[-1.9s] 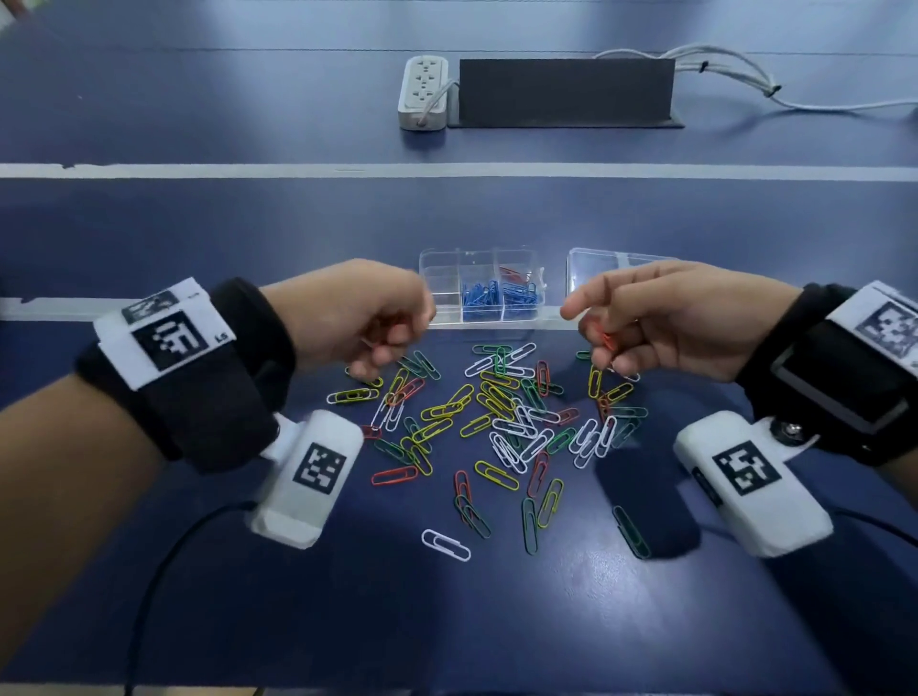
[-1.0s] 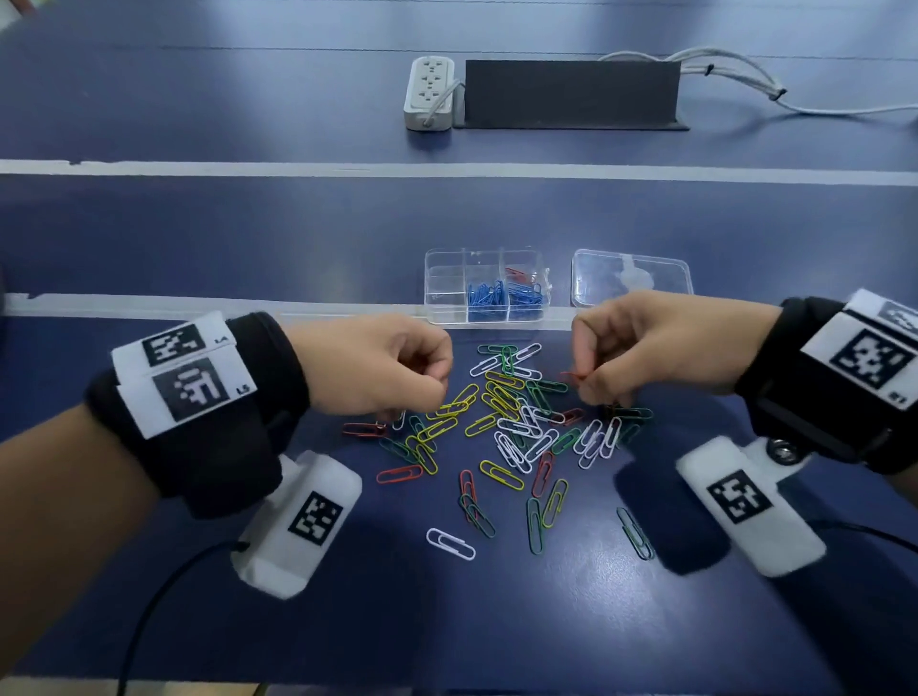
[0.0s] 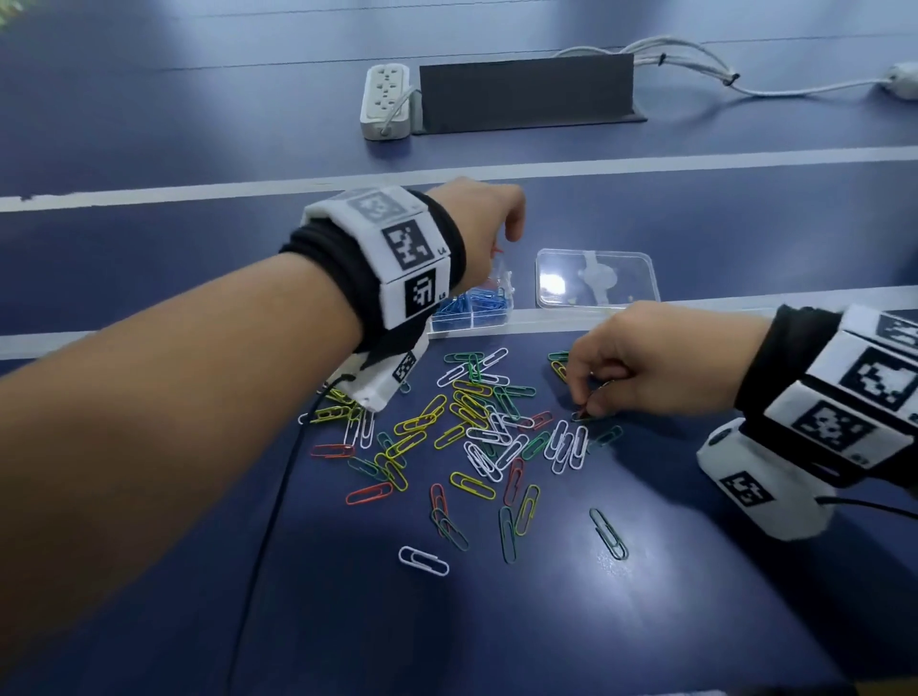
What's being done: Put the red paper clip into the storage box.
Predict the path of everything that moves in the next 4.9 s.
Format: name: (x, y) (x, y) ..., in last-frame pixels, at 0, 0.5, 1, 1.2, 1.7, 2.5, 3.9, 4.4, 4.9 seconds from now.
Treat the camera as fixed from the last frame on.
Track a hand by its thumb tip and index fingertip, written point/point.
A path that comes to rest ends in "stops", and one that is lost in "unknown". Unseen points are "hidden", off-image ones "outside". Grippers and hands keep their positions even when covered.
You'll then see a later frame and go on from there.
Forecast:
red paper clip: (369, 494) (369, 494) (369, 494) (369, 494) (369, 494) (369, 494) (410, 451) (419, 439) (428, 426)
red paper clip: (438, 501) (438, 501) (438, 501) (438, 501) (438, 501) (438, 501) (441, 508) (450, 496) (471, 453)
red paper clip: (331, 451) (331, 451) (331, 451) (331, 451) (331, 451) (348, 429) hidden hidden hidden
left hand: (478, 248)/(512, 228) (475, 255)/(505, 237) (415, 293)/(434, 276) (402, 323)/(417, 305) (359, 410)/(353, 405) (339, 449)/(319, 450) (444, 489)/(431, 473) (451, 481)/(448, 486) (462, 448)/(453, 448)
right hand: (579, 407)/(582, 404) (566, 303)/(558, 303) (488, 247)/(486, 260) (480, 254)/(476, 245) (517, 298)/(535, 274) (538, 291)/(550, 286) (512, 472)/(493, 480) (513, 485)/(510, 485) (528, 477)/(524, 468)

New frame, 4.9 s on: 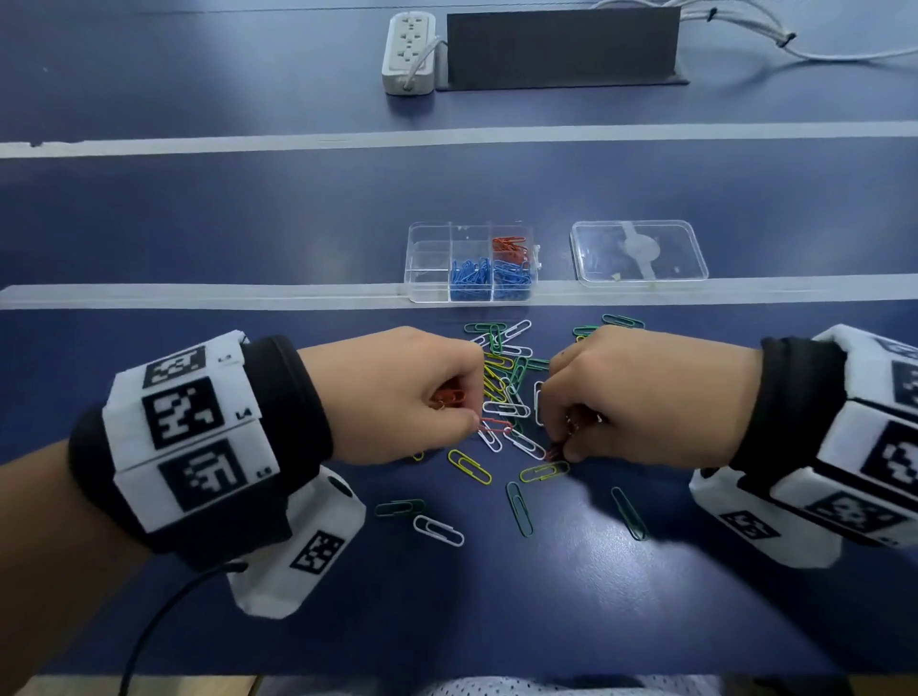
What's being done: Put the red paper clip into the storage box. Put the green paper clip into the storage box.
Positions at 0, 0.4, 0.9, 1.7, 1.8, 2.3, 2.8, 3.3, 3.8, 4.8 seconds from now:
clear plastic storage box: (470, 263) (470, 263) (470, 263) (470, 263) (470, 263) (487, 275) (501, 271) stops
left hand: (481, 418)/(472, 418) (474, 305)/(498, 316) (503, 211)/(520, 221) (483, 202)/(516, 205) (483, 207)/(513, 211) (484, 213)/(531, 206) (482, 228)/(525, 198) (477, 251)/(505, 219) (481, 334)/(481, 322) (483, 318)/(482, 328)
right hand: (548, 452)/(543, 443) (562, 343)/(543, 346) (520, 219)/(511, 215) (541, 183)/(521, 202) (541, 200)/(513, 215) (542, 222)/(499, 202) (525, 220)/(511, 200) (537, 208)/(510, 205) (615, 332)/(597, 319) (592, 323)/(565, 317)

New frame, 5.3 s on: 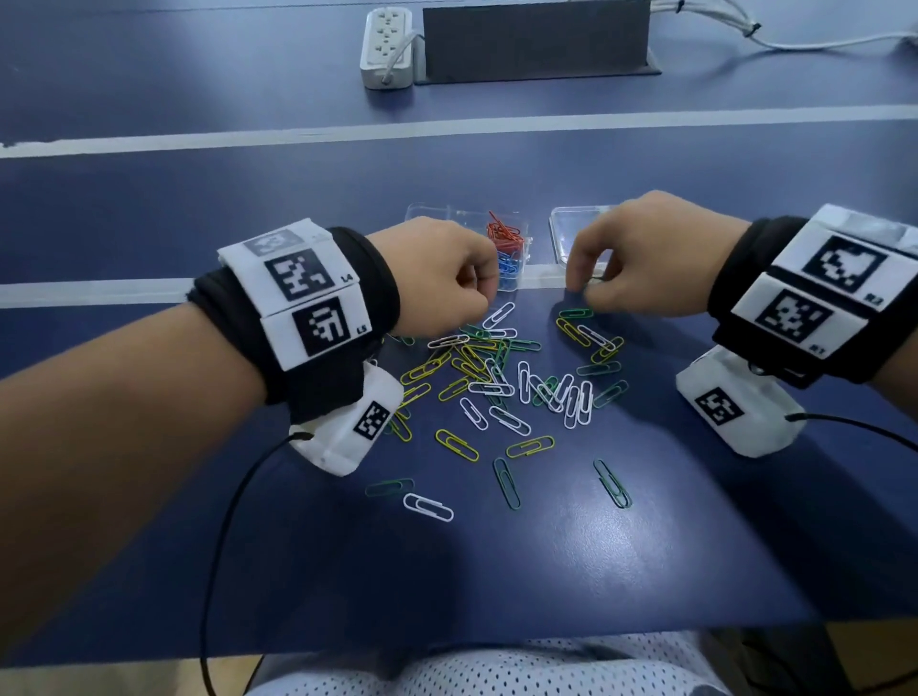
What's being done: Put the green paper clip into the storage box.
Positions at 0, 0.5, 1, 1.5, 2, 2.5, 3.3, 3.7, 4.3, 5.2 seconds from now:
clear plastic storage box: (488, 244) (488, 244) (488, 244) (488, 244) (488, 244) (488, 244) (488, 244) (488, 244) (488, 244) (459, 249)
left hand: (474, 292)/(492, 301) (482, 318)/(500, 318) (488, 318)/(504, 309) (493, 338)/(488, 328) (497, 328)/(491, 331) (494, 345)/(472, 340) (502, 324)/(480, 325) (457, 234)/(474, 246) (454, 197)/(468, 199) (449, 236)/(444, 196)
right hand: (580, 289)/(565, 293) (577, 300)/(560, 295) (588, 275)/(589, 292) (515, 339)/(526, 334) (534, 338)/(546, 335) (605, 320)/(601, 334) (584, 342)/(607, 351) (527, 262)/(507, 257) (474, 174)/(474, 193) (558, 282)/(559, 279)

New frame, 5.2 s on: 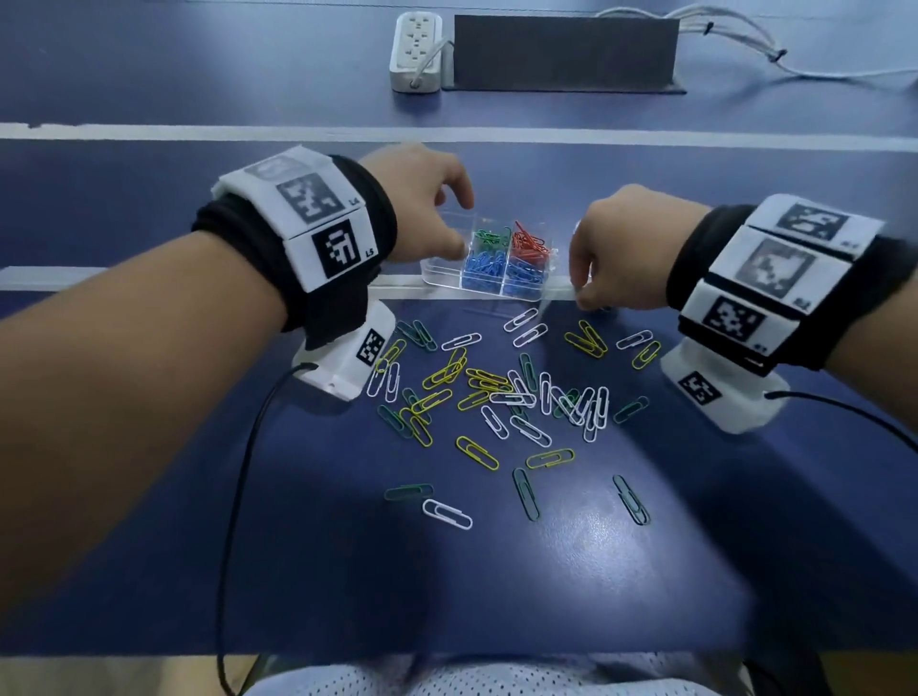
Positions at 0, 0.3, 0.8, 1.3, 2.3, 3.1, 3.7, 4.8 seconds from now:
green paper clip: (393, 420) (393, 420) (393, 420) (393, 420) (398, 427) (379, 367) hidden hidden
left hand: (477, 244)/(473, 203) (458, 312)/(455, 302) (423, 330)/(430, 323) (433, 307)/(442, 307) (406, 436)/(390, 419) (366, 381)/(394, 385) (407, 384)/(415, 377) (432, 326)/(414, 326)
right hand: (581, 296)/(583, 292) (584, 293)/(573, 283) (512, 193)/(484, 201) (524, 358)/(493, 365) (544, 326)/(529, 341) (556, 404)/(558, 391) (574, 405)/(602, 389) (481, 213)/(474, 198)

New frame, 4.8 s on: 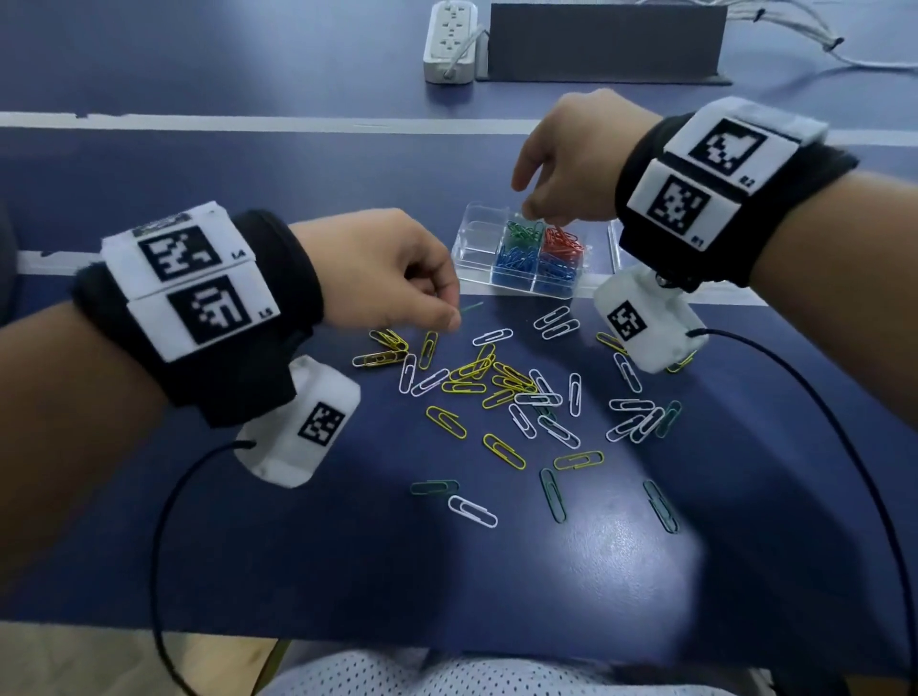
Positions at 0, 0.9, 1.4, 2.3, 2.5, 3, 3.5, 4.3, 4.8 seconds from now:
green paper clip: (470, 307) (464, 327) (464, 327) (464, 327) (464, 327) hidden hidden hidden hidden
left hand: (462, 321)/(444, 320) (540, 208)/(573, 207) (545, 209)/(569, 205) (520, 238)/(528, 216) (524, 241)/(529, 222) (516, 346)/(526, 339) (477, 314)/(487, 311) (462, 430)/(473, 412) (423, 354)/(412, 348)
right hand: (514, 207)/(508, 191) (590, 217)/(577, 208) (646, 305)/(628, 306) (686, 410)/(645, 394) (695, 394)/(648, 381) (620, 504)/(622, 475) (627, 422)/(577, 421) (570, 385)/(515, 391) (572, 351)/(560, 367)

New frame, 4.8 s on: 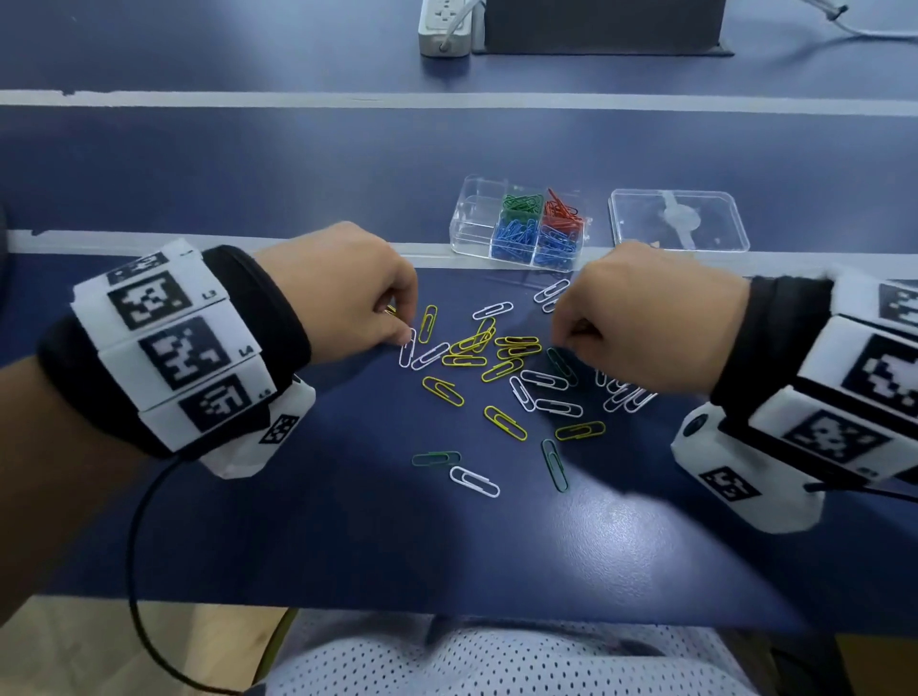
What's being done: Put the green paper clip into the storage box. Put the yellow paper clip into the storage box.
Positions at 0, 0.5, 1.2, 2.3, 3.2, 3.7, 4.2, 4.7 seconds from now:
left hand: (422, 328)/(411, 323) (451, 414)/(438, 392) (431, 427)/(441, 431) (557, 436)/(565, 444) (499, 162)/(516, 171) (535, 178)/(551, 139) (508, 154)/(549, 126) (497, 170)/(536, 140)
right hand: (573, 322)/(560, 340) (602, 296)/(554, 332) (533, 350)/(553, 340) (644, 278)/(633, 273) (521, 155)/(518, 158) (528, 133)/(525, 157) (555, 148)/(540, 156) (558, 172)/(534, 172)

